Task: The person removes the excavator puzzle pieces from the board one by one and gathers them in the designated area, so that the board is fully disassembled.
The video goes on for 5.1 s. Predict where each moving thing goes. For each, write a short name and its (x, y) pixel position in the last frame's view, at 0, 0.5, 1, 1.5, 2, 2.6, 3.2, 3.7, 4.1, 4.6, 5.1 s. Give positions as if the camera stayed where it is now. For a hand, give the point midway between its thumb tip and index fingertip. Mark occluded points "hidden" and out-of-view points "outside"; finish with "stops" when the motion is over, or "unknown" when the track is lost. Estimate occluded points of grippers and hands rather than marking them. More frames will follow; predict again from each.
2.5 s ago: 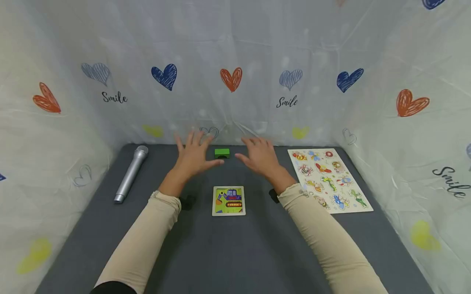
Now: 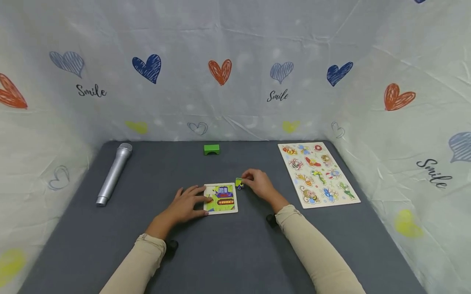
puzzle edge piece with cab window: (222, 190) (222, 190) (219, 191) (218, 190) (219, 190) (220, 190) (251, 185) (249, 186) hidden hidden hidden
right hand: (238, 180) (242, 183) (214, 192) (214, 191) (216, 189) (215, 188) (251, 181) (250, 182) (230, 188) (224, 193) (226, 189)

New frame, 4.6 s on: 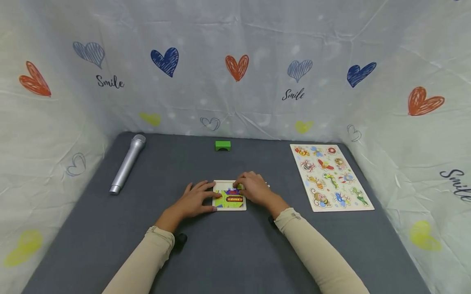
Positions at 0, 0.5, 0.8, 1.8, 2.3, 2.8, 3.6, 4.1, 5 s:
green corner puzzle piece with purple cab: (239, 187) (241, 185) (258, 177) (274, 184) stops
puzzle edge piece with excavator bucket: (222, 194) (222, 194) (222, 194) (222, 194) (222, 194) (220, 194) (221, 194) (221, 193) (243, 192)
right hand: (234, 190) (236, 186) (256, 176) (272, 181) (269, 179) (220, 192) (220, 192) (220, 191) (242, 188)

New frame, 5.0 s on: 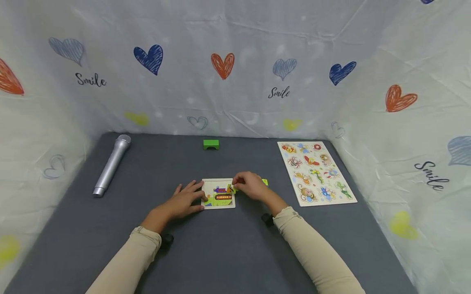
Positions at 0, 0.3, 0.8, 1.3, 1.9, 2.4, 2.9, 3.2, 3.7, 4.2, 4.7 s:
puzzle edge piece with excavator bucket: (232, 189) (242, 194) (242, 194) hidden hidden hidden hidden hidden (241, 195) stops
purple and red center puzzle piece: (219, 192) (219, 192) (219, 192) (218, 191) (219, 191) (218, 191) (218, 190) (219, 188) (253, 194) (253, 195) hidden
right hand: (231, 186) (241, 191) (240, 191) (219, 191) (217, 193) (218, 192) (217, 190) (219, 187) (253, 190) (253, 189) (226, 193)

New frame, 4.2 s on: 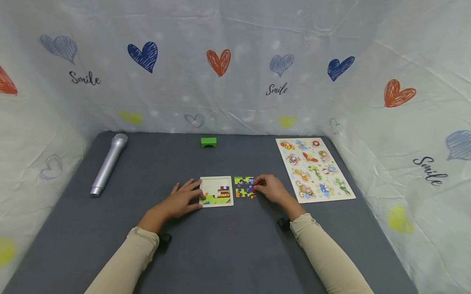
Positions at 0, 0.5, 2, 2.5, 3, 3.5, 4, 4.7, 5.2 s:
puzzle edge piece with red excavator body: (225, 189) (225, 190) (263, 190) stops
green corner puzzle piece with blue patch: (207, 200) (207, 200) (207, 200) (207, 200) (206, 200) (218, 194) (241, 203) stops
right hand: (251, 187) (224, 191) (264, 187) (219, 193) (205, 196) (217, 188) (238, 197) (216, 197) (216, 197)

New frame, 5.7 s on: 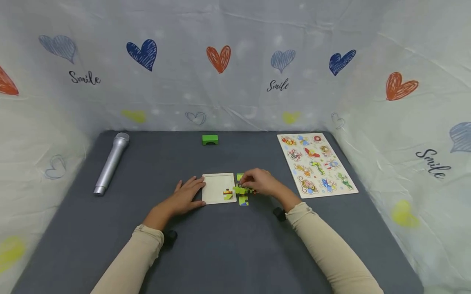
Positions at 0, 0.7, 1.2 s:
green edge puzzle piece with excavator track: (241, 190) (257, 200) (254, 204)
right hand: (239, 187) (252, 193) (226, 192)

